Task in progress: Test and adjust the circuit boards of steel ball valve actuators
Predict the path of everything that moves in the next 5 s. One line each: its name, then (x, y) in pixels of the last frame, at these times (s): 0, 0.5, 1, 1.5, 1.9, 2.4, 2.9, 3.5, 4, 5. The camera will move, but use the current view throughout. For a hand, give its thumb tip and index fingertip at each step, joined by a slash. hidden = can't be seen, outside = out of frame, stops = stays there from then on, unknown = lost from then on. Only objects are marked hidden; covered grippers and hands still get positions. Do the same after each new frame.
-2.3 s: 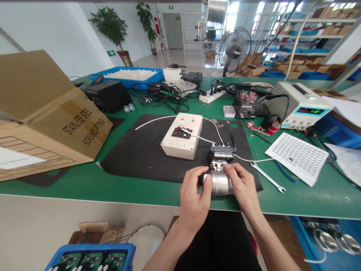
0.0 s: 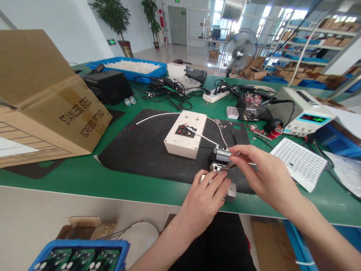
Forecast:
silver combination wrench: (248, 162) (249, 174) (258, 176) (251, 172) (247, 174) (252, 177) (247, 172) (248, 176) (245, 174) (240, 170)
right hand: (235, 160)/(230, 152) (253, 179)/(254, 176) (269, 187)/(263, 180) (267, 182)/(257, 171) (258, 183)/(251, 174) (260, 187)/(255, 179) (261, 183)/(253, 173) (254, 185)/(248, 177) unknown

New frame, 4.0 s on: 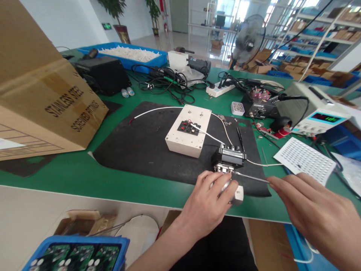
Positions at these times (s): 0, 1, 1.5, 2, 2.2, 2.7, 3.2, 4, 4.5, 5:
steel ball valve with black actuator and circuit board: (227, 169) (226, 171) (229, 169) (230, 173) (229, 174) (225, 177) (226, 184) (228, 187) (232, 191) (231, 187)
silver combination wrench: (253, 178) (248, 174) (245, 178) (292, 199) (292, 197) (226, 165) (216, 165) (209, 161) (197, 159) (221, 166)
left hand: (231, 199)/(237, 184) (235, 198)/(236, 179) (244, 205)/(237, 180) (220, 171)/(221, 176) (220, 171)/(219, 175) (219, 178)/(220, 177) (221, 190)/(222, 176) (231, 195)/(224, 180) (235, 202)/(225, 179) (236, 204)/(224, 177)

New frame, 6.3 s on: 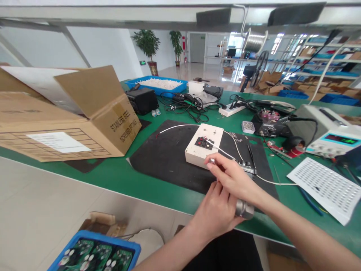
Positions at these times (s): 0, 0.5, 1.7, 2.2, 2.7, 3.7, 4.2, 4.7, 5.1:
steel ball valve with black actuator and circuit board: (243, 202) (246, 175) (240, 183) (239, 185) (240, 184) (239, 183) (240, 186) (262, 202) (270, 205)
silver combination wrench: (215, 163) (218, 165) (266, 185) (265, 190) (258, 190) (277, 193) (273, 175) hidden hidden
left hand: (245, 214)/(237, 188) (244, 214)/(240, 190) (245, 215)/(246, 188) (242, 215)/(245, 191) (244, 213)/(240, 189) (241, 216)/(232, 183) (238, 216)/(230, 185) (256, 232)/(263, 211) (269, 245)/(261, 208)
right hand: (209, 165)/(206, 166) (211, 164)/(214, 175) (277, 184)/(271, 183) (278, 198)/(277, 200) (271, 195)/(268, 202) (277, 196)/(286, 198) (275, 179)/(275, 174) (268, 190)/(273, 175) (277, 185)/(264, 180)

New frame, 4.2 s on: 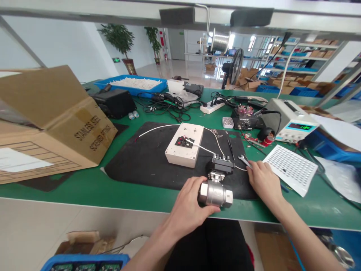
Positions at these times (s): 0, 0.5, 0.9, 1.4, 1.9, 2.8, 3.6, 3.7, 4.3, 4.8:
steel ball valve with black actuator and circuit board: (218, 179) (236, 191) (242, 192) (241, 183) (227, 165) (227, 157) stops
left hand: (217, 207)/(209, 180) (230, 219)/(234, 199) (242, 227)/(234, 196) (232, 204)/(236, 189) (218, 169)/(210, 152) (224, 147)/(220, 137) (220, 146)/(219, 138) stops
right hand: (250, 168)/(250, 164) (239, 179)/(246, 165) (246, 174)/(238, 170) (247, 168)/(236, 165) (237, 149)/(225, 147) (230, 142)/(226, 138) stops

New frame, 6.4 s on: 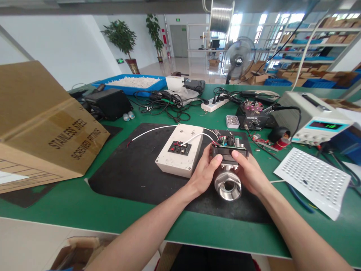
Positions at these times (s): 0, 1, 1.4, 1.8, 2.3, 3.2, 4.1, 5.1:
steel ball valve with black actuator and circuit board: (228, 166) (230, 167) (229, 164) (229, 165) (230, 165) (229, 167) (234, 171) (239, 172)
left hand: (222, 154)/(221, 142) (181, 126)/(182, 125) (181, 130)/(182, 132) (182, 130)/(182, 132) (181, 130)/(181, 132) (181, 130)/(182, 132) (244, 165)/(243, 141) (251, 160)/(250, 146)
right hand: (232, 151)/(231, 139) (233, 151)/(229, 146) (234, 148)/(228, 145) (233, 148)/(228, 145) (233, 149)/(229, 144) (232, 151)/(230, 143) (253, 140)/(236, 143) (250, 144)/(244, 148)

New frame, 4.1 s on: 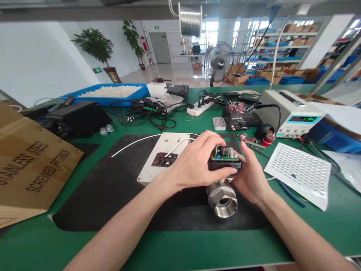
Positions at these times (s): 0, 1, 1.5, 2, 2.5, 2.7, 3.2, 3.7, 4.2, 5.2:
steel ball valve with black actuator and circuit board: (223, 181) (229, 181) (218, 177) (215, 179) (216, 177) stops
left hand: (233, 173)/(228, 147) (239, 166)/(237, 152) (226, 167)/(221, 149) (163, 140)/(165, 140) stops
right hand: (239, 144)/(223, 149) (237, 148)/(231, 153) (229, 156)/(221, 147) (219, 164)/(217, 150) (221, 161)/(217, 149) (221, 162)/(218, 149) (222, 162)/(219, 149) stops

